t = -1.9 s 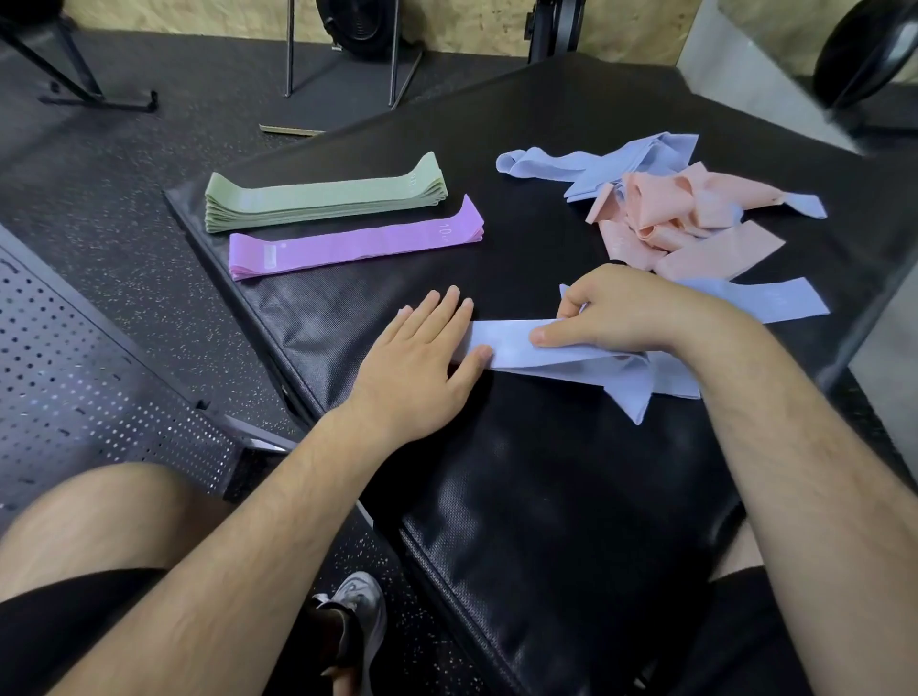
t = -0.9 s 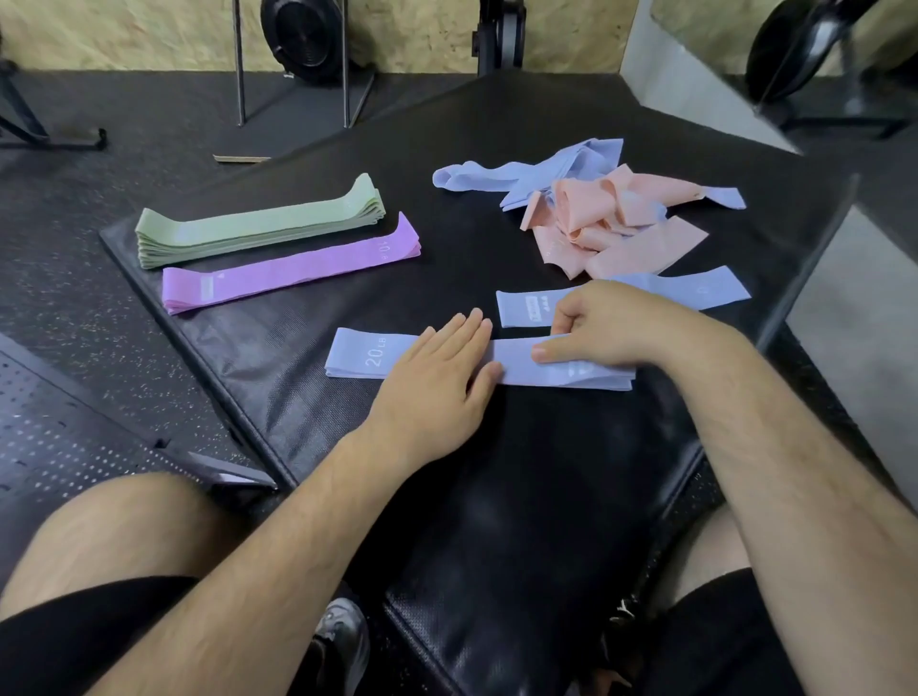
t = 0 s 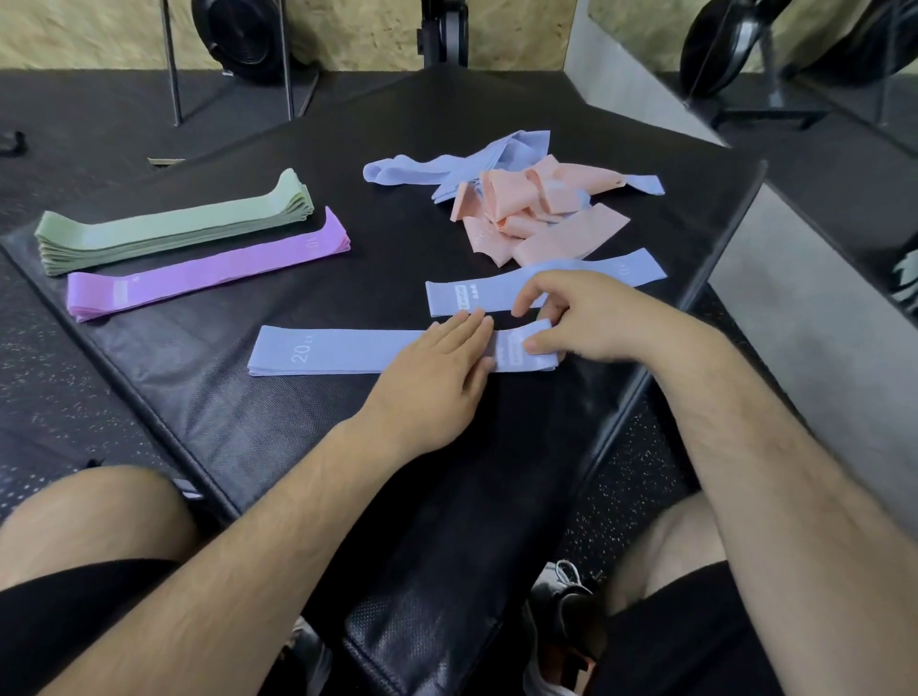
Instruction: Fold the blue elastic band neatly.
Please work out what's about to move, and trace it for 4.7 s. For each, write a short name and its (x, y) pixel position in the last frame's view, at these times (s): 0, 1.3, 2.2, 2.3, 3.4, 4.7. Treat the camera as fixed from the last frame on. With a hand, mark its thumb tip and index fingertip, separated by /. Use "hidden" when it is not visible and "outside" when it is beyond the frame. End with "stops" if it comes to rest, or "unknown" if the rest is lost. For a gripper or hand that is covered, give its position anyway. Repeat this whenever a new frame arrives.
blue elastic band: (545, 276) (567, 272) (484, 250) (466, 244) (352, 348) (386, 345)
left hand: (485, 355)/(487, 310) (433, 293)/(451, 275) (418, 247)/(432, 218) (401, 245)/(412, 221) (269, 325)/(277, 311) (322, 342)/(306, 299)
right hand: (523, 344)/(517, 321) (471, 284)/(459, 281) (488, 235)/(492, 246) (471, 224)/(473, 233) (315, 323)/(342, 334) (380, 334)/(414, 332)

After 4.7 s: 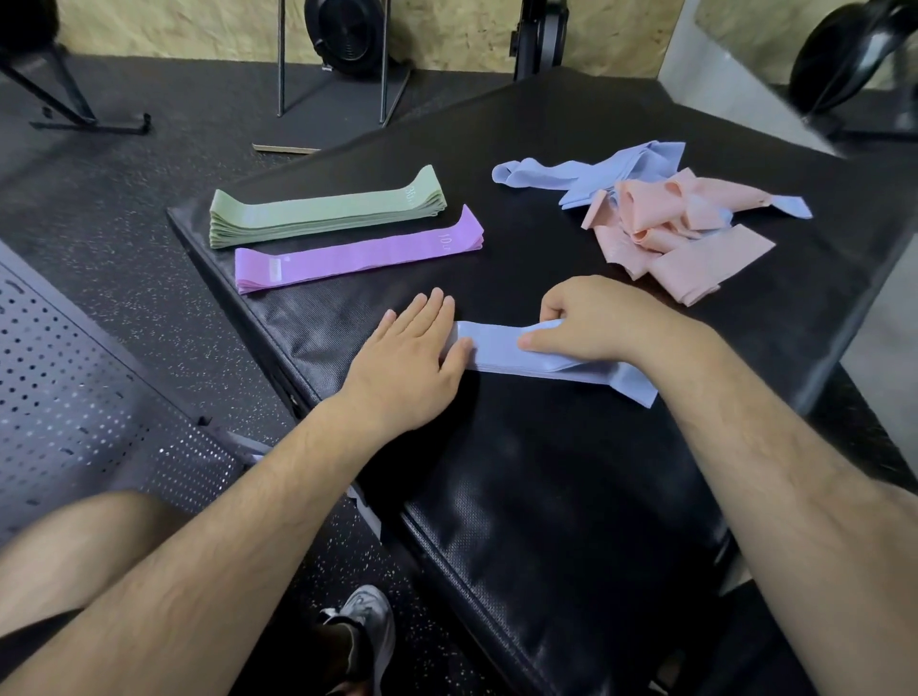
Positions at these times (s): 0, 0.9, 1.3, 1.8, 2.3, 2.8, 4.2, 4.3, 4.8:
blue elastic band: (528, 349) (548, 351) (538, 351) (532, 350) (530, 351) (529, 353) (549, 356) stops
blue elastic band: (555, 175) (555, 175) (555, 175) (555, 175) (555, 175) (555, 175) (571, 167) (580, 174) (603, 98)
left hand: (464, 338)/(446, 294) (523, 346)/(516, 300) (605, 349)/(600, 308) (612, 357)/(602, 307) (659, 368)/(647, 313) (664, 370)/(652, 313) (537, 188)/(535, 196) (551, 180)/(545, 192) outside
right hand: (522, 337)/(554, 339) (593, 349)/(630, 353) (601, 353)/(635, 355) (641, 350)/(662, 350) (665, 357)/(671, 343) (688, 373)/(684, 371) (599, 200)/(579, 185) (597, 190)/(580, 174) (687, 6)/outside

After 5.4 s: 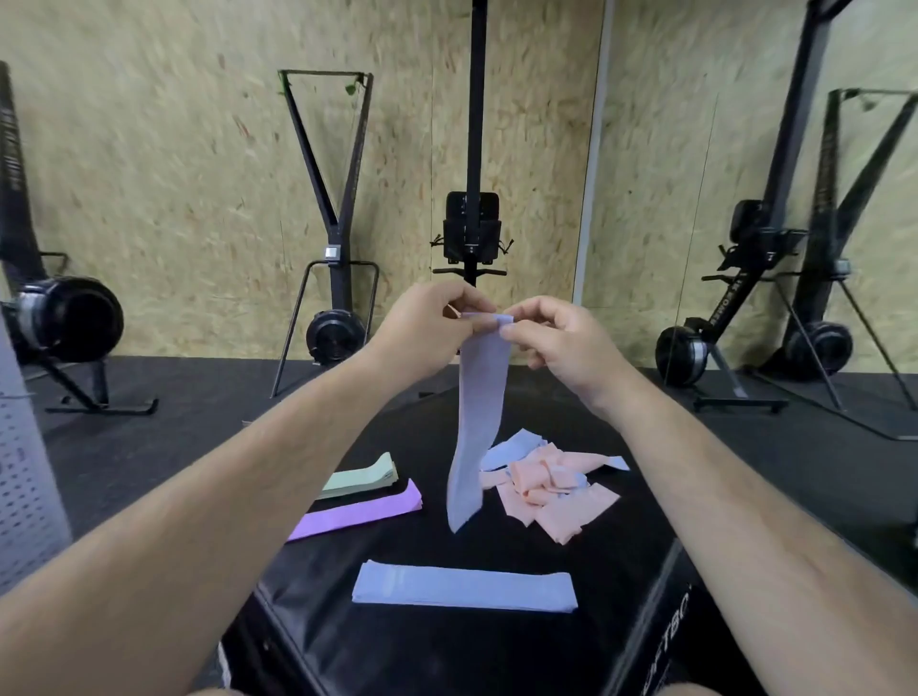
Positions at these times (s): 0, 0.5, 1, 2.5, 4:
blue elastic band: (475, 423) (489, 529) (488, 561) (484, 592) (470, 583)
left hand: (499, 320)/(490, 316) (474, 367)/(469, 372) (411, 504)/(405, 520) (408, 575)/(405, 549) (463, 582)/(459, 549)
right hand: (506, 328)/(500, 328) (472, 392)/(469, 399) (443, 535)/(473, 554) (409, 570)/(435, 579) (507, 574)/(521, 575)

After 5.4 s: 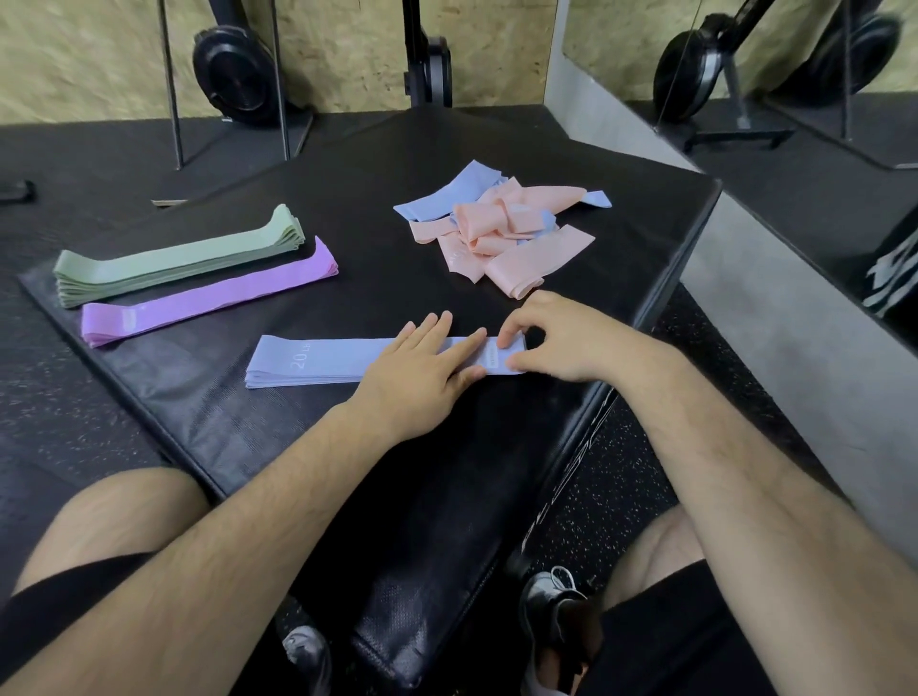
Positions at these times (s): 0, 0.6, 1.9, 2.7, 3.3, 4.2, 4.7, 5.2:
blue elastic band: (376, 359) (396, 367) stops
blue elastic band: (545, 221) (545, 221) (500, 171) outside (350, 145) (396, 393) (406, 343) (392, 357)
left hand: (479, 363)/(481, 323) (502, 268)/(515, 262) (491, 172)/(494, 141) outside outside (266, 297)/(270, 315) (257, 315)/(254, 327) (262, 330)/(267, 322)
right hand: (506, 361)/(496, 345) (533, 260)/(513, 254) (531, 176)/(506, 165) outside outside (310, 311)/(332, 340) (325, 309)/(363, 331) (328, 333)/(345, 345)

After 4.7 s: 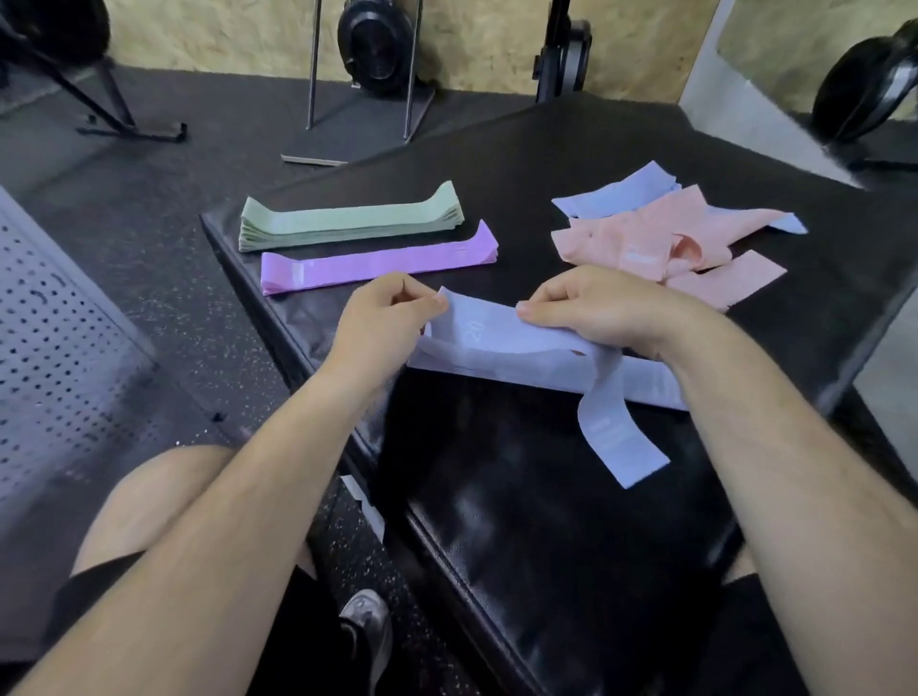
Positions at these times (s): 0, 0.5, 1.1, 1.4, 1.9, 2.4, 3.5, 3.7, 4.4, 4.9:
blue elastic band: (591, 359) (560, 369) (558, 381) (560, 377) (557, 378) (559, 361) (564, 362) (559, 361) (554, 361) (551, 362)
left hand: (441, 299)/(437, 311) (432, 312)/(436, 306) (475, 363)/(477, 315) (469, 371)/(474, 326) (484, 348)/(481, 312) (493, 351)/(482, 306) (552, 352)/(542, 310) (579, 352)/(565, 313) (616, 363)/(606, 318) (671, 382)/(662, 337)
right hand: (512, 306)/(538, 334) (496, 328)/(509, 344) (491, 329)/(507, 341) (494, 331)/(506, 334) (489, 340)/(506, 337) (545, 347)/(579, 356) (600, 357)/(634, 363) (601, 358)/(631, 365) (683, 367)/(694, 355) (685, 368)/(701, 349)

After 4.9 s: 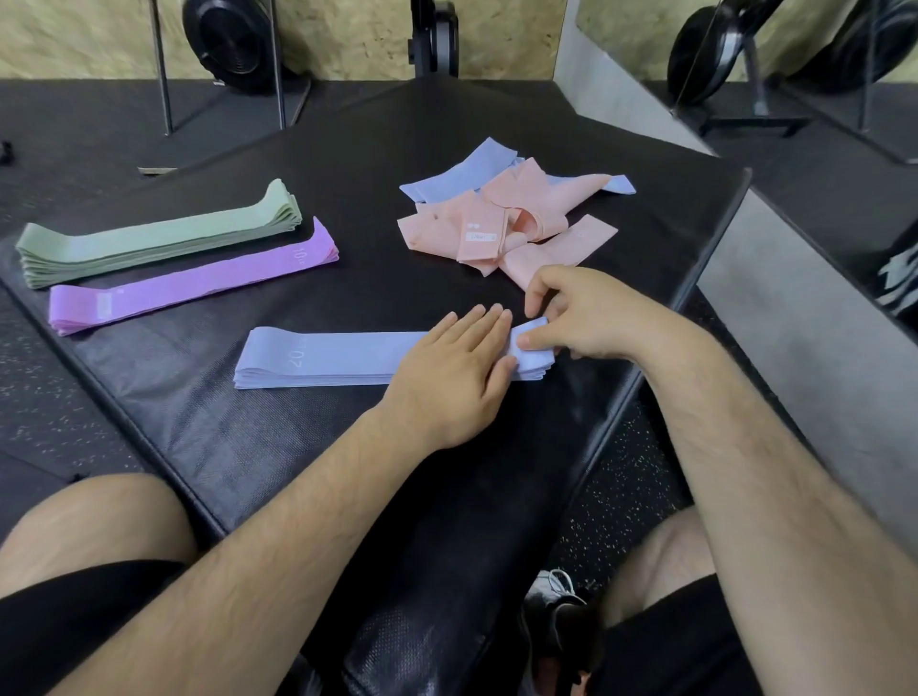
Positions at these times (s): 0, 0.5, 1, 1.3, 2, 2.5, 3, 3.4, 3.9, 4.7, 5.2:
blue elastic band: (463, 174) (463, 174) (463, 174) (463, 174) (474, 169) (474, 163) (464, 124) (480, 72) (420, 211) (422, 360) (414, 360)
left hand: (506, 354)/(500, 310) (509, 354)/(504, 308) (471, 301)/(478, 264) (431, 220)/(432, 211) (417, 205)/(427, 205) (390, 183)/(406, 191) (430, 64)/(447, 79) outside outside (270, 300)/(270, 318) (263, 306)/(255, 311)
right hand: (519, 338)/(530, 318) (531, 358)/(529, 343) (485, 267)/(474, 266) (463, 207)/(447, 200) (464, 218)/(454, 214) (468, 205)/(456, 214) (491, 109)/(484, 79) outside outside (318, 320)/(337, 334) (309, 327)/(325, 333)

